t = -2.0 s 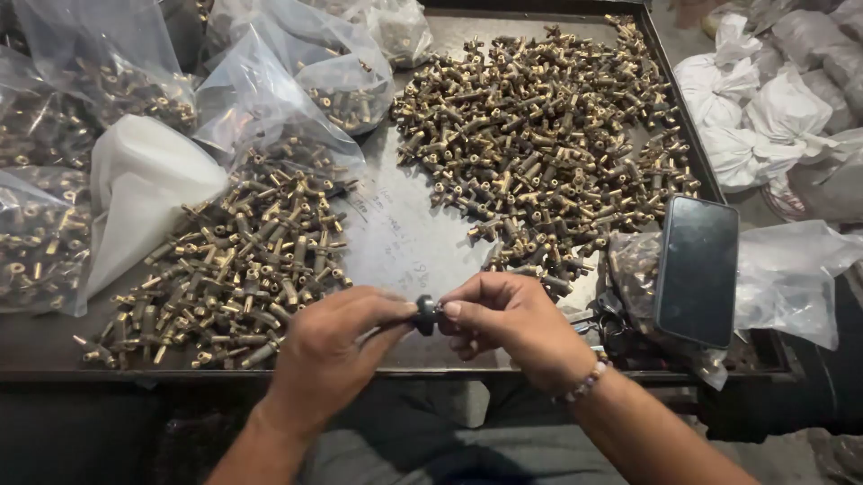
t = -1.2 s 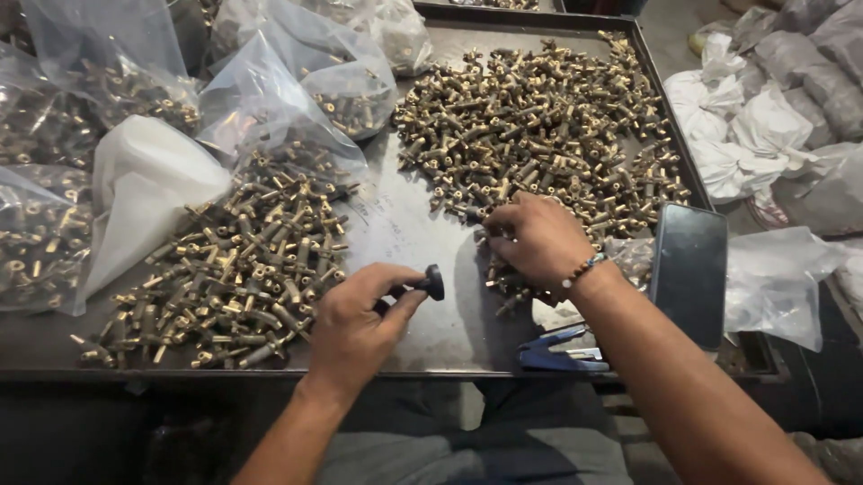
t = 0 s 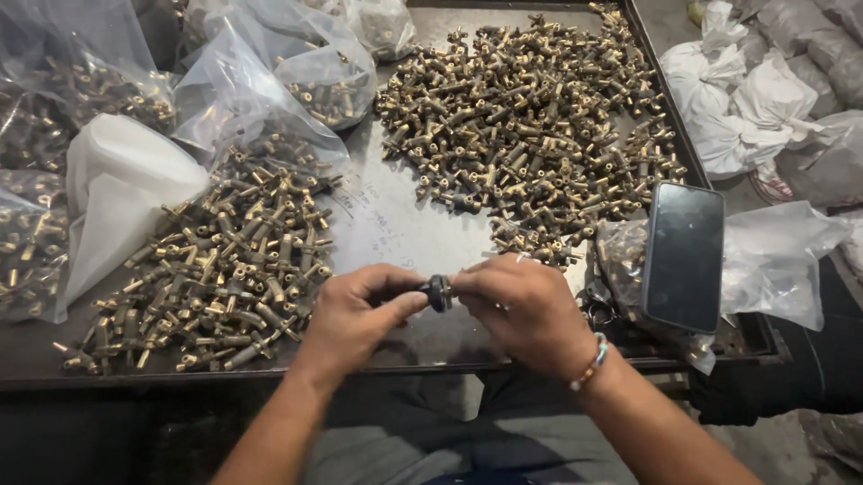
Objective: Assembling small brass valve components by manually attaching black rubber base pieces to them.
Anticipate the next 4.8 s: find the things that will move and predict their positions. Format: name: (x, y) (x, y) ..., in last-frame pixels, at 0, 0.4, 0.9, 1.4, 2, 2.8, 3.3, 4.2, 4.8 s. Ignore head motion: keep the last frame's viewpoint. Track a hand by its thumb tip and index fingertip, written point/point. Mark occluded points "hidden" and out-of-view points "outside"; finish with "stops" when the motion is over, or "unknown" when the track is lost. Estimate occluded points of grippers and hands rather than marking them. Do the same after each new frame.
black rubber base piece: (437, 292) (443, 297) (448, 307) (435, 277) (427, 292) (410, 260) (444, 270) (477, 298) (488, 300)
brass valve component: hidden hidden hidden (464, 279) (440, 295) (359, 236) stops
brass valve component: hidden hidden hidden hidden hidden hidden (487, 269) (512, 298) (516, 301)
left hand: (420, 301)/(419, 279) (431, 311)/(428, 293) (432, 325)/(430, 313) (424, 291)/(421, 271) (413, 295)/(421, 286) (398, 270)/(393, 255) (429, 277)/(428, 258) (458, 307)/(460, 285) (469, 320)/(473, 300)
right hand: (464, 300)/(455, 284) (471, 294)/(469, 303) (488, 268)/(471, 242) (480, 288)/(472, 279) (469, 296)/(463, 284) (505, 281)/(501, 278) (499, 277)/(498, 269) (517, 306)/(511, 296) (521, 298)/(512, 301)

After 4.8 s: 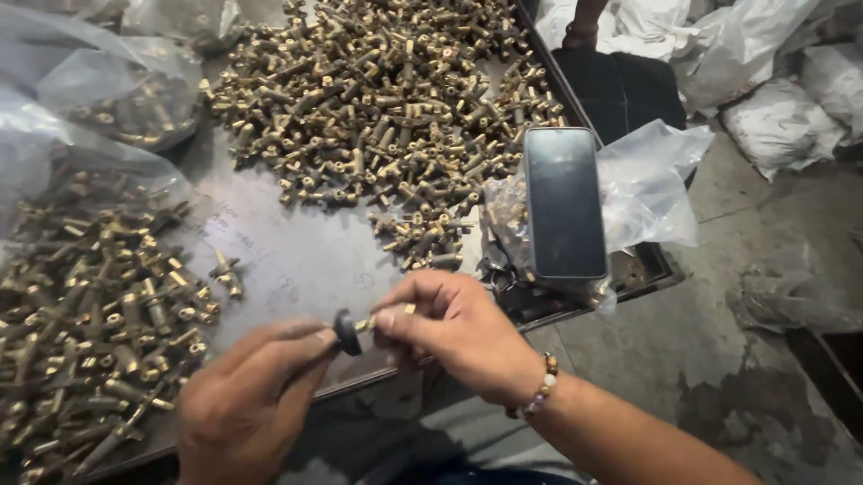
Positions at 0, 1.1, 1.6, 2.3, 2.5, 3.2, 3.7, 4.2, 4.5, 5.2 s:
black rubber base piece: (345, 333) (302, 329) (310, 336) (291, 310) (269, 317) (228, 312) (226, 323) (261, 325) (283, 346) (132, 372)
brass valve component: (382, 321) (358, 298) (350, 309) (315, 305) (307, 301) hidden hidden hidden hidden hidden
brass valve component: hidden hidden hidden hidden hidden hidden (313, 259) (330, 291) (331, 327) (272, 309)
left hand: (329, 361)/(325, 340) (290, 352)/(280, 332) (298, 359)/(290, 338) (276, 332)/(279, 309) (258, 338)/(241, 321) (216, 339)/(194, 324) (218, 345)/(195, 330) (245, 343)/(227, 325) (268, 366)/(259, 346) (128, 396)/(88, 385)
right hand: (384, 318)/(380, 320) (374, 305)/(364, 283) (360, 305)/(358, 318) (306, 309)/(312, 298) (299, 295)/(314, 321) (343, 219)/(340, 198) (318, 273)/(325, 248) (349, 291)/(336, 287) (348, 308)/(334, 324) (304, 313)/(290, 308)

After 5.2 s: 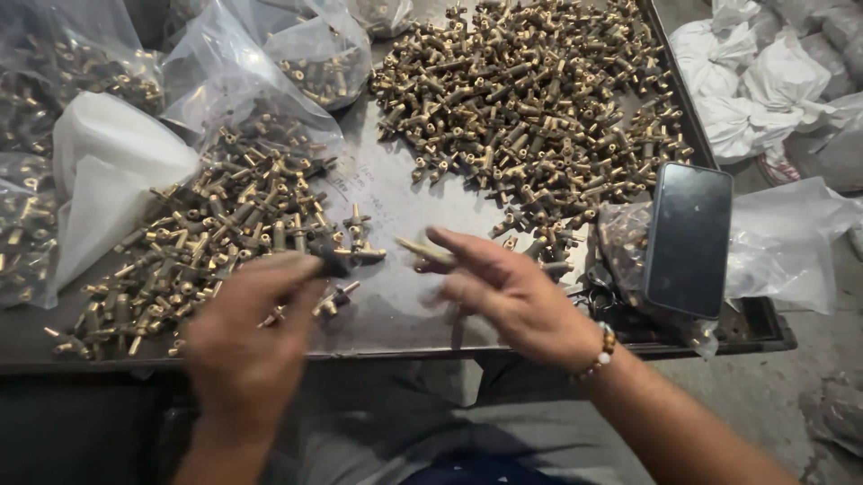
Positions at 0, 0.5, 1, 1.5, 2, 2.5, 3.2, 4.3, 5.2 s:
black rubber base piece: (330, 263) (388, 281) (410, 288) (436, 291) (440, 294) (436, 320) (383, 279) (457, 275) (405, 305)
brass valve component: (426, 252) (360, 253) stops
brass valve component: (460, 321) (481, 293) (474, 284) (467, 275) (471, 297) (458, 320) hidden hidden hidden
brass valve component: hidden hidden hidden hidden hidden hidden (497, 262) (483, 277) (452, 302)
left hand: (320, 281)/(304, 261) (378, 303)/(368, 281) (397, 307)/(390, 285) (420, 309)/(416, 286) (422, 310)/(423, 284) (416, 332)/(418, 309) (364, 294)/(356, 269) (442, 294)/(445, 270) (381, 319)/(381, 298)
right hand: (460, 260)/(440, 255) (486, 300)/(454, 274) (465, 301)/(469, 294) (490, 269)/(472, 263) (493, 307)/(484, 291) (475, 330)/(471, 312) (500, 263)/(503, 251) (507, 276)/(491, 281) (467, 299)/(466, 319)

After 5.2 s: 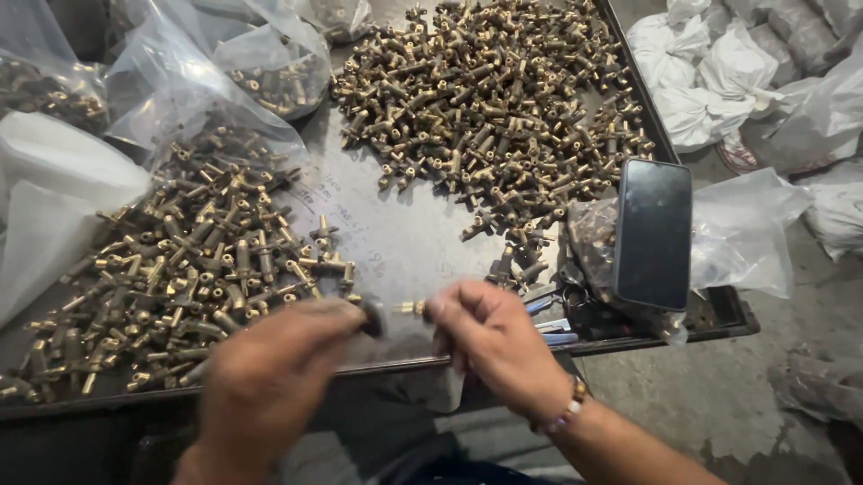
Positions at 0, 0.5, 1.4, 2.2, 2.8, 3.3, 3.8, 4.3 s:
black rubber base piece: (369, 317) (346, 288) (417, 307) (263, 270) (363, 292) (301, 279) (307, 272) (321, 325)
brass valve component: hidden (465, 212) (441, 302) hidden hidden hidden hidden hidden
handful of brass valve components: hidden hidden (369, 107) (369, 107) (342, 111) (378, 208) (383, 225) (383, 225)
left hand: (345, 334)/(343, 312) (334, 306)/(320, 281) (401, 323)/(397, 300) (256, 291)/(231, 270) (350, 293)/(344, 289) (282, 286)/(282, 272) (290, 283)/(286, 270) (307, 335)/(301, 330)
right hand: (435, 304)/(436, 325) (468, 220)/(479, 212) (457, 314)/(451, 296) (330, 217)/(337, 144) (316, 123)/(315, 92) (334, 192)/(341, 175) (318, 172)/(330, 161) (373, 242)/(377, 232)

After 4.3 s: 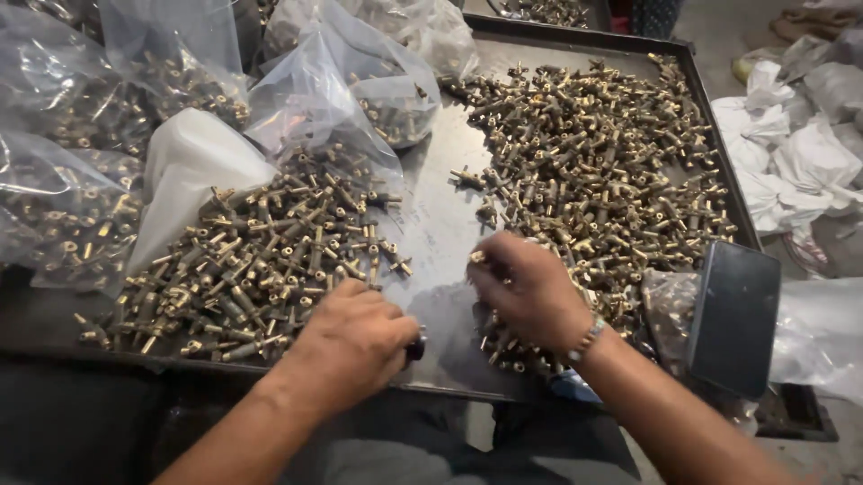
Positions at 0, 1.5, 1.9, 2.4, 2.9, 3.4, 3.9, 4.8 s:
black rubber base piece: (415, 344) (510, 363) (505, 368) (364, 305) (426, 299) (482, 312) (480, 343) (417, 322)
brass valve component: (483, 263) (528, 361) (523, 369) hidden hidden hidden hidden hidden
brass valve component: (467, 179) (467, 179) (467, 179) (467, 179) (485, 226) (504, 316) (500, 345) hidden
left hand: (400, 350)/(398, 344) (489, 370)/(492, 350) (485, 378)/(488, 360) (352, 324)/(341, 303) (411, 314)/(405, 296) (466, 328)/(464, 307) (460, 347)/(467, 339) (405, 340)/(397, 322)
right hand: (473, 277)/(478, 268) (535, 379)/(540, 361) (530, 362)/(523, 358) (474, 198)/(480, 167) (492, 230)/(499, 214) (529, 303)/(512, 325) (508, 346)/(500, 341) (488, 311)/(505, 300)

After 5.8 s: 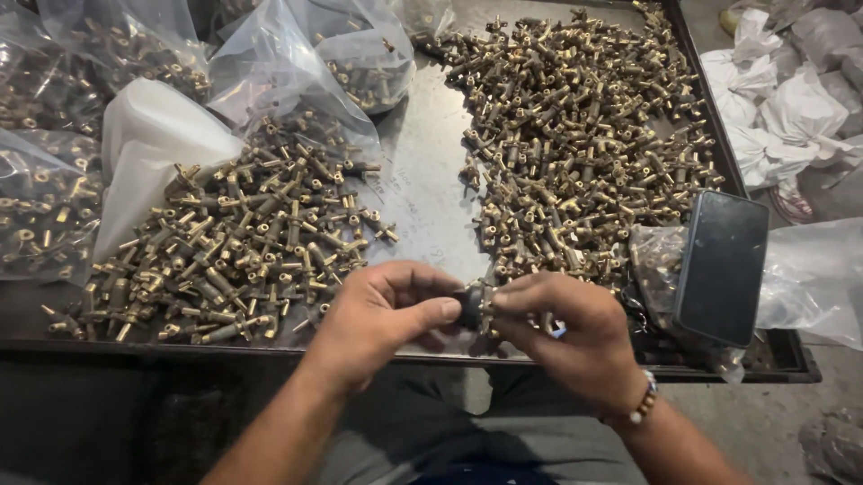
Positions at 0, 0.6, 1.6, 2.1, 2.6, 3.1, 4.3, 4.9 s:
black rubber base piece: (471, 309) (336, 247) (465, 286) (482, 294) (447, 291) (388, 267) (475, 324) (453, 296)
brass valve component: (489, 307) (428, 236) hidden hidden hidden hidden hidden hidden
brass valve component: hidden hidden (491, 284) (504, 294) (486, 282) (422, 278) stops
left hand: (450, 309)/(460, 293) (343, 277)/(333, 254) (445, 301)/(447, 278) (467, 305)/(466, 284) (432, 318)/(436, 295) (378, 284)/(363, 267) (452, 332)/(454, 315) (432, 301)/(436, 282)
right hand: (508, 319)/(509, 296) (458, 249)/(444, 232) (512, 284)/(498, 284) (517, 291)/(501, 286) (491, 279)/(484, 292) (497, 325)/(467, 310) (501, 328)/(488, 330) (503, 253)/(487, 235)

